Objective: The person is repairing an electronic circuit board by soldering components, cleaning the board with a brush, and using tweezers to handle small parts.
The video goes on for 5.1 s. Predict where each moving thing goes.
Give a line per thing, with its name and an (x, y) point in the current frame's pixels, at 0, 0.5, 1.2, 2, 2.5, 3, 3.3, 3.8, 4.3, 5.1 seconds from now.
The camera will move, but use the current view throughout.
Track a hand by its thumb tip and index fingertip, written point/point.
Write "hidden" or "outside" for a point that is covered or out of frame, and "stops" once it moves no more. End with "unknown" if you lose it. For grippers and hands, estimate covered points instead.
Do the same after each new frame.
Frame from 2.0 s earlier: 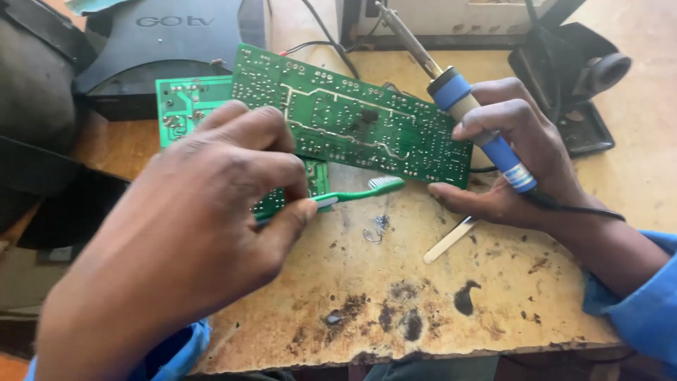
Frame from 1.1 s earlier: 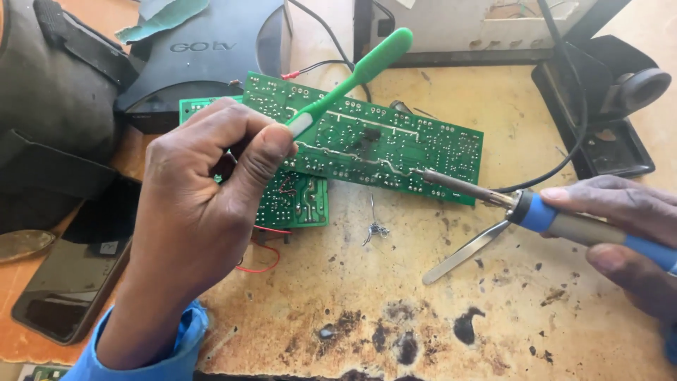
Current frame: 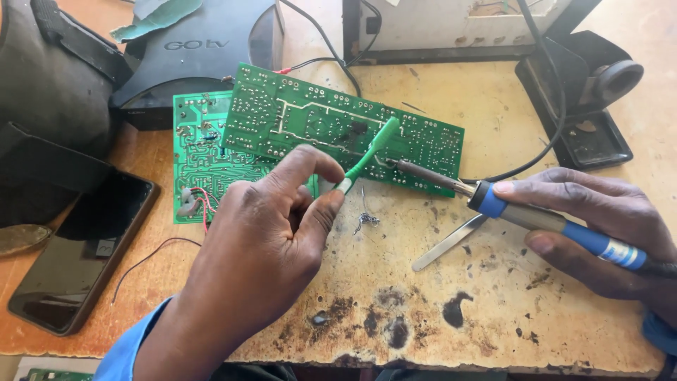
long dark green circuit board: (344, 130) (344, 130) (344, 130) (344, 130) (344, 130) (371, 153) (367, 167) stops
green toothbrush: (345, 184) (344, 207) (345, 205) (335, 206) (344, 210) (347, 253) (359, 238) (353, 234) (312, 245) (358, 229)
blue and grey soldering iron: (518, 212) (526, 220) (547, 200) (525, 231) (518, 235) (578, 221) (574, 221) (564, 237) (547, 246) (539, 269)
left hand: (335, 197)/(337, 195) (332, 221)/(335, 225) (333, 224)/(341, 229) (323, 221)/(331, 220) (336, 221)/(341, 219) (334, 270)/(325, 274) (354, 251)/(352, 254) (348, 249)/(353, 260) (298, 258)/(302, 254) (348, 238)/(355, 238)
right hand: (534, 240)/(502, 189) (545, 247)/(522, 201) (569, 224)/(551, 182) (552, 263)/(525, 215) (539, 271)/(512, 221) (603, 248)/(593, 205) (607, 253)/(585, 203) (593, 268)/(567, 222) (577, 274)/(544, 233) (558, 300)/(526, 254)

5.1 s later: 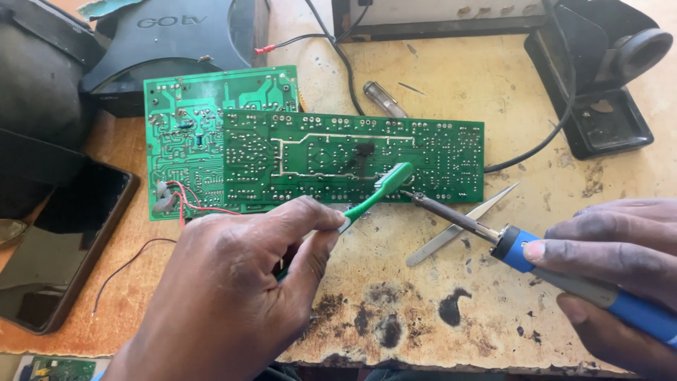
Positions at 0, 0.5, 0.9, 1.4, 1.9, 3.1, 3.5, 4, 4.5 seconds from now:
green toothbrush: (343, 222) (338, 256) (328, 238) (306, 210) (308, 212) (335, 259) (328, 249) (301, 219) (302, 219)
blue and grey soldering iron: (545, 265) (554, 261) (558, 261) (567, 250) (543, 242) (548, 254) (544, 251) (542, 248) (505, 272)
left hand: (330, 233)/(340, 233) (324, 273)/(329, 276) (322, 252)/(326, 247) (291, 225)/(302, 225) (297, 225)/(305, 220) (317, 274)/(318, 297) (317, 264)/(316, 274) (283, 232)/(291, 229) (283, 230)/(295, 228)
right hand: (564, 298)/(531, 248) (581, 297)/(555, 247) (585, 295)/(555, 247) (606, 286)/(576, 230) (570, 282)/(549, 229) (572, 292)/(549, 238) (570, 287)/(547, 232) (570, 284)/(549, 231) (511, 302)/(493, 265)

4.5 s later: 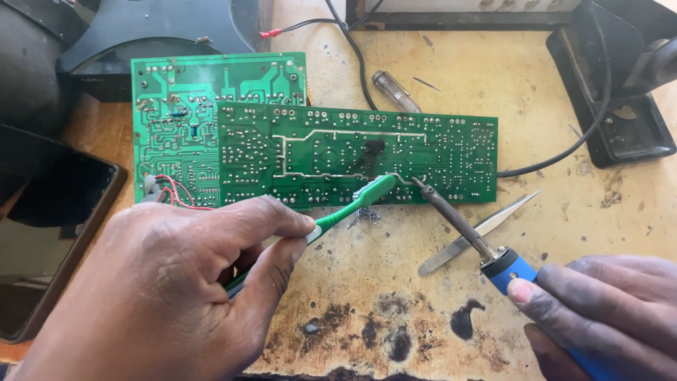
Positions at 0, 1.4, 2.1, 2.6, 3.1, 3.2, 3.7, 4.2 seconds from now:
long dark green circuit board: (358, 157) (358, 157) (358, 157) (352, 165) (361, 159) (361, 159) (356, 164) (353, 170)
green toothbrush: (312, 232) (305, 216) (322, 197) (332, 254) (335, 213) stops
blue and grey soldering iron: (527, 293) (549, 281) (531, 284) (566, 271) (569, 285) (569, 287) (523, 302) (500, 308)
left hand: (292, 245)/(304, 240) (275, 234)/(292, 224) (306, 211)/(317, 211) (321, 259)/(319, 271) (320, 225)/(330, 224) (320, 226)/(330, 225) (317, 228)/(328, 225) (325, 229)/(329, 224)
right hand: (532, 325)/(515, 285) (562, 318)/(557, 264) (535, 316)/(531, 266) (587, 310)/(577, 252) unknown

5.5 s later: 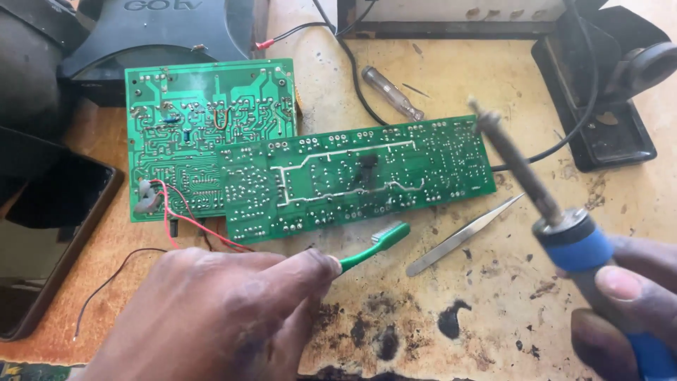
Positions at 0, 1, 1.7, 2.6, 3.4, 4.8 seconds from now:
long dark green circuit board: (360, 177) (447, 94) (605, 42) (582, 50) (521, 64) (345, 193)
green toothbrush: (336, 268) (329, 247) (385, 183) stops
blue and grey soldering iron: (587, 270) (516, 33) outside outside (639, 166) (471, 129)
metal tweezers: (464, 234) (464, 234) (467, 230) (418, 245) (428, 237) hidden
left hand: (309, 288)/(301, 307) (316, 271)/(325, 249) (435, 284)/(445, 275) (337, 308)/(369, 242) (355, 302)/(370, 229) (307, 275)/(335, 243)
right hand: (585, 297)/(594, 245) (508, 223)/(490, 68) (673, 208)/(495, 88) (617, 208)/(534, 67) (585, 227)/(512, 62) (450, 285)/(490, 163)

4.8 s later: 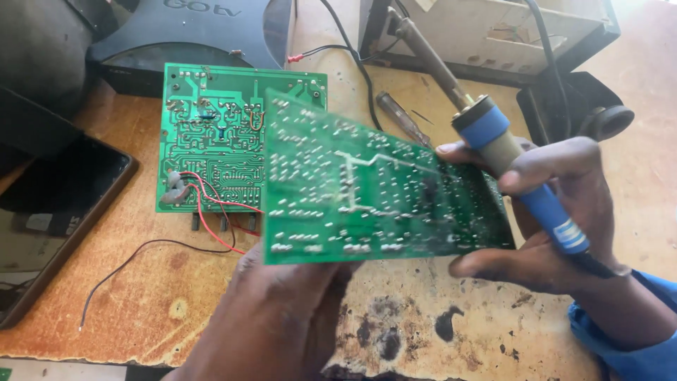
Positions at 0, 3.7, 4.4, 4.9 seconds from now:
long dark green circuit board: (391, 190) (351, 231) stops
blue and grey soldering iron: (499, 148) (516, 327) (512, 337) (568, 280)
left hand: (355, 259)/(380, 233) (326, 241)/(284, 183) (327, 241)/(287, 183) (333, 246)/(300, 197)
right hand: (469, 277)/(514, 176) outside/(511, 300) (528, 365)/(502, 323) (544, 300)/(517, 261)

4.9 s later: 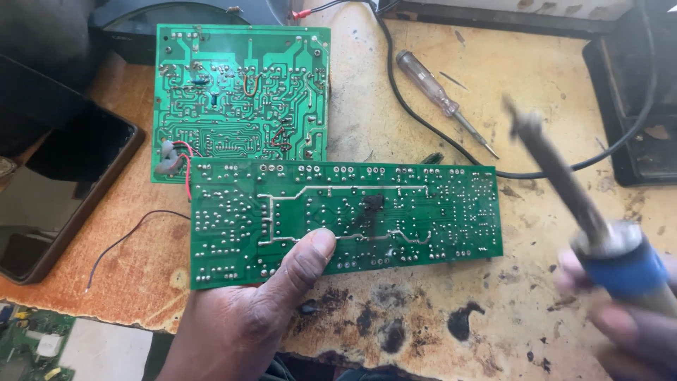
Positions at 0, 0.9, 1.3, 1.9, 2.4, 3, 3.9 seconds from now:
long dark green circuit board: (347, 220) (417, 83) (515, 70) (384, 145) (441, 103) (471, 98) (408, 163)
blue and grey soldering iron: (629, 286) (511, 101) (652, 182) (561, 121) (568, 117) (603, 173) (528, 132)
metal tweezers: hidden hidden hidden (315, 317) (366, 272) (447, 287) (441, 269)
left hand: (320, 233)/(294, 176) (438, 313)/(428, 267) (390, 264)/(411, 248) (523, 252)/(519, 278) (365, 290)/(357, 267) (390, 300)/(417, 248) (428, 285)/(436, 263)
right hand: (594, 307)/(564, 257) (526, 203)/(533, 121) (588, 225)/(544, 60) (521, 272)/(594, 169) (558, 251)/(604, 152) (573, 256)/(589, 149) (538, 259)/(563, 169)

